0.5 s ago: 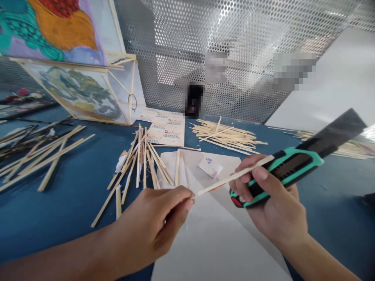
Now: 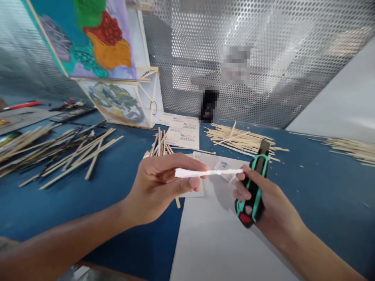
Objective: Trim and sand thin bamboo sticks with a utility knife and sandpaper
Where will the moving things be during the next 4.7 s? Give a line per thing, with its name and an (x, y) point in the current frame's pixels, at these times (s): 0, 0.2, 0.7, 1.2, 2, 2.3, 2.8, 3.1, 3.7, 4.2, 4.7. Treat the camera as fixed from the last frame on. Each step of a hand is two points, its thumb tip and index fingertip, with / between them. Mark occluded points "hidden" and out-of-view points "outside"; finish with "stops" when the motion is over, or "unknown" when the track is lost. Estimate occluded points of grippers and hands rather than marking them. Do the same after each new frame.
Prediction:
thin bamboo stick: (208, 173) (190, 165) (191, 206) (188, 210) (197, 202) (204, 204) (213, 199) (213, 200) (199, 192) (193, 185) (196, 198)
green and black utility knife: (254, 186) (235, 211) (235, 187) (233, 183) (247, 165) (263, 175) (259, 176) (259, 178) (236, 187) (247, 170) (235, 168)
left hand: (201, 183)/(207, 172) (181, 162)/(186, 165) (205, 177)/(204, 200) (206, 182)/(192, 203) (208, 184)/(202, 210) (216, 194)/(221, 217) (223, 200)/(225, 214) (220, 202)/(223, 215) (206, 185)/(200, 204) (203, 178)/(199, 197) (208, 183)/(196, 203)
right hand: (241, 164)/(242, 178) (218, 184)/(219, 199) (230, 197)/(226, 179) (228, 184)/(227, 169) (251, 164)/(237, 160) (235, 179)/(239, 169) (236, 175)/(233, 186) (235, 180)/(232, 188) (228, 196)/(230, 181) (241, 171)/(239, 164) (228, 174)/(229, 166)

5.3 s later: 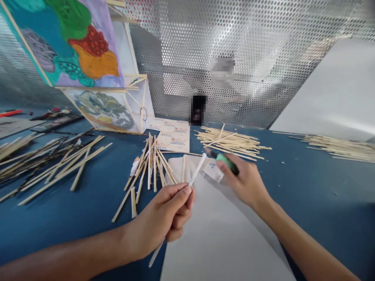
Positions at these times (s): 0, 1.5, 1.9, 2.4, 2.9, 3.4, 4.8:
thin bamboo stick: (185, 195) (163, 167) (199, 200) (226, 178) (217, 162) (203, 161) (205, 155)
green and black utility knife: (224, 162) (212, 243) (232, 180) (267, 166) (252, 172) (217, 187) (215, 187)
left hand: (199, 186)/(188, 208) (167, 157)/(175, 152) (202, 198)/(214, 207) (200, 203)/(194, 239) (196, 193)/(187, 216) (192, 190)/(178, 213) (189, 183)/(186, 201)
right hand: (218, 168)/(219, 166) (199, 272)/(199, 262) (219, 171)/(214, 170) (250, 154)/(253, 158) (260, 167)/(242, 169) (208, 194)/(210, 181) (206, 192)/(207, 179)

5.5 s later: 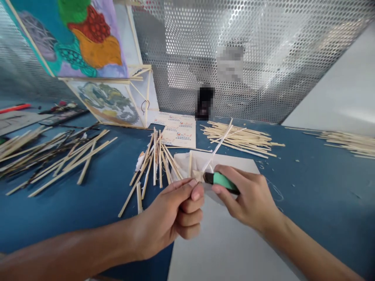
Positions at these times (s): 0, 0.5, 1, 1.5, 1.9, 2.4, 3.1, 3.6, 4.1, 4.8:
thin bamboo stick: (213, 154) (221, 152) (244, 165) (228, 155) (217, 150) (222, 152) (240, 158) (231, 169) (239, 169) (237, 169)
green and black utility knife: (223, 181) (246, 149) (269, 166) stops
small folded sandpaper piece: (205, 168) (205, 168) (205, 168) (205, 168) (220, 175) (225, 171) (223, 189) (217, 187) (219, 190) (224, 188)
left hand: (201, 182)/(193, 199) (206, 182)/(196, 205) (207, 198)/(209, 223) (200, 183)/(206, 200) (199, 179)/(200, 198) (203, 186)/(202, 209) (204, 187)/(201, 210) (195, 187)/(198, 186) (199, 191)/(198, 199) (206, 187)/(203, 211)
right hand: (214, 183)/(213, 174) (242, 146)/(243, 148) (249, 170)/(228, 166) (230, 173)/(218, 173) (222, 172)/(224, 179) (224, 178)/(231, 193) (228, 194)/(217, 173) (231, 176)/(206, 179) (216, 183)/(214, 201) (222, 180)/(230, 195)

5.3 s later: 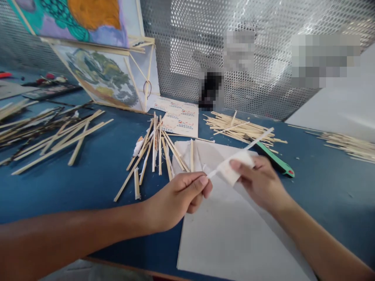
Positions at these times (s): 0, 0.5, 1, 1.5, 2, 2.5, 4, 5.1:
thin bamboo stick: (239, 154) (246, 156) (235, 152) (233, 153) (230, 149) (229, 152) (245, 154) (234, 150)
small folded sandpaper piece: (236, 167) (227, 176) (243, 156) (246, 153) (223, 173) (242, 153) (228, 177) (246, 151)
right hand: (233, 165)/(237, 178) (222, 174)/(224, 185) (234, 158)/(244, 173) (234, 154)/(240, 161) (220, 167)/(228, 189) (231, 156)/(243, 183) (234, 158)/(246, 183) (233, 158)/(249, 183)

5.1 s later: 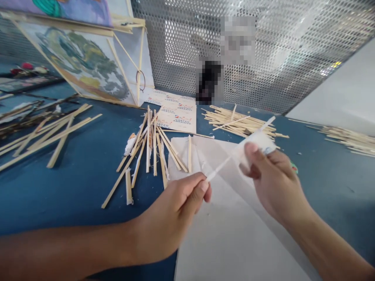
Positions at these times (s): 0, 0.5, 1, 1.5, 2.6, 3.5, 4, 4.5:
thin bamboo stick: (239, 150) (244, 148) (241, 153) (237, 154) (239, 155) (240, 153) (248, 150) (247, 152)
small folded sandpaper piece: (253, 151) (241, 164) (251, 156) (261, 141) (262, 143) (261, 146) (255, 158) hidden
right hand: (238, 159)/(256, 187) (240, 155)/(259, 185) (239, 155)/(259, 184) (244, 153)/(262, 185) (248, 153)/(260, 182) (253, 150)/(263, 180) (247, 155)/(259, 185) unknown

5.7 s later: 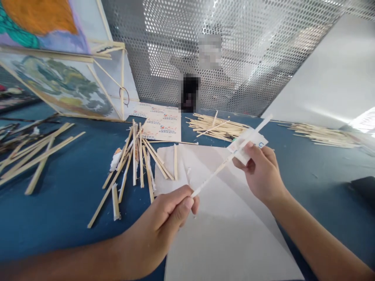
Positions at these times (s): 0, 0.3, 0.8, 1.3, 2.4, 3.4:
thin bamboo stick: (231, 158) (234, 159) (232, 165) (174, 160) (205, 163) (212, 169)
small folded sandpaper piece: (247, 145) (253, 153) (301, 143) (242, 173) (241, 150) (239, 151)
left hand: (192, 197)/(191, 220) (193, 199)/(195, 221) (196, 200)/(196, 221) (152, 151)/(146, 152) (189, 195)/(179, 213) (190, 194)/(177, 213)
right hand: (243, 141)/(250, 161) (257, 146)/(255, 167) (308, 136)/(282, 136) (242, 165)/(238, 190) (247, 145)/(237, 153) (235, 153)/(231, 173)

